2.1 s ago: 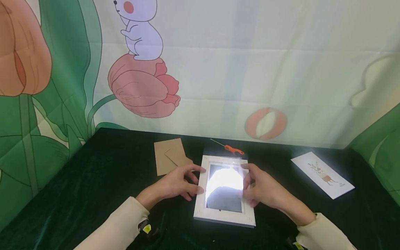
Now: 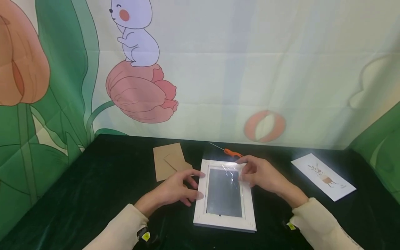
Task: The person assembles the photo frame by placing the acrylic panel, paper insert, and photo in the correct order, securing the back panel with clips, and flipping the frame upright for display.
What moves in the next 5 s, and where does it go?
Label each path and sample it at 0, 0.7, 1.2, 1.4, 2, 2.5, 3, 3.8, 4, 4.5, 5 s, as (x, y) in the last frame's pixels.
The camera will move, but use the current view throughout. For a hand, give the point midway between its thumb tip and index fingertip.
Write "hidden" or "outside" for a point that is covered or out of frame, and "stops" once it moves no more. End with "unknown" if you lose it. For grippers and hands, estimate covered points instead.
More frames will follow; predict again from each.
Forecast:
right hand: (234, 168) (233, 169) (233, 170) (233, 170) (232, 171) (230, 171) (230, 171) (230, 171) (231, 171) (240, 161) (258, 147)

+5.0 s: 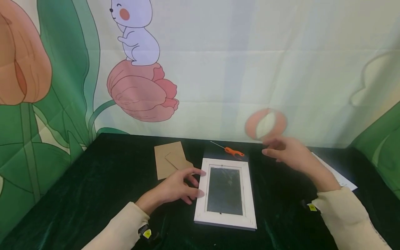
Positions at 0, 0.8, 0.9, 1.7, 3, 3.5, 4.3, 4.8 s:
white photo card with deer illustration: (333, 172) (333, 172) (333, 172) (333, 172) hidden hidden (318, 155) (296, 149)
right hand: (258, 146) (284, 138) (288, 138) (307, 142) unknown

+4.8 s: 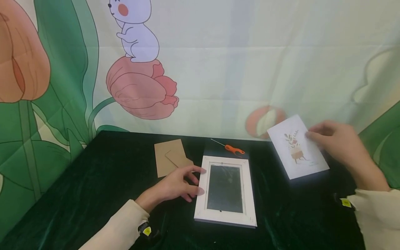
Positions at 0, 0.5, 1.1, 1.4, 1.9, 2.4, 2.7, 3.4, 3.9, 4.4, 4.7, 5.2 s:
white photo card with deer illustration: (298, 147) (277, 154) (261, 165) (260, 172) (255, 177) (252, 179) (253, 180) (250, 179) (249, 181) (246, 184) (243, 186) (234, 186)
right hand: (300, 131) (280, 137) (263, 146) (258, 146) (251, 155) (248, 158) (247, 160) (244, 159) (242, 162) (234, 162) (230, 163) (224, 168)

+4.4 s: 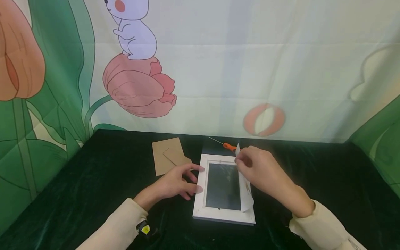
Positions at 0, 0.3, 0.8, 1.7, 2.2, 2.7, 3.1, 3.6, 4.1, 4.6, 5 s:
white photo card with deer illustration: (244, 182) (241, 183) (232, 183) (229, 185) (228, 186) (227, 186) (226, 187) (225, 187) stops
right hand: (233, 160) (229, 161) (222, 166) (219, 170) (218, 170) (217, 170) (215, 168) (213, 170) (212, 175) stops

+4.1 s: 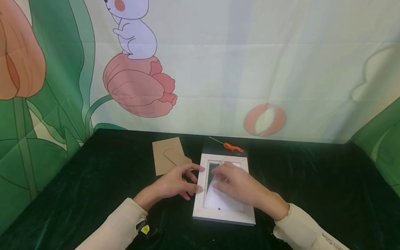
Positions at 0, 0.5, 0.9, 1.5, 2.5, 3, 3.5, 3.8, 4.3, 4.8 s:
right hand: (212, 175) (209, 178) (212, 178) (219, 175) (219, 169) (222, 162) (226, 159) (230, 157) (242, 157) (240, 162)

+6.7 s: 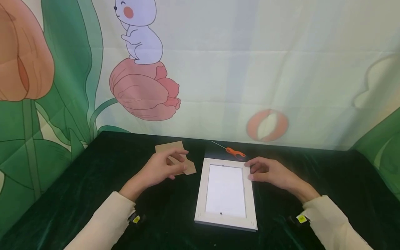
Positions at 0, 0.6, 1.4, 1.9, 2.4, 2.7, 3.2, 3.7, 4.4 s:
brown back panel with stand: (172, 157) (172, 157) (172, 157) (172, 157) (172, 160) (172, 160) (173, 162) (171, 160) (174, 145)
left hand: (189, 157) (168, 146) (160, 146) (161, 148) (163, 149) (163, 149) (162, 152) (160, 147) (160, 127)

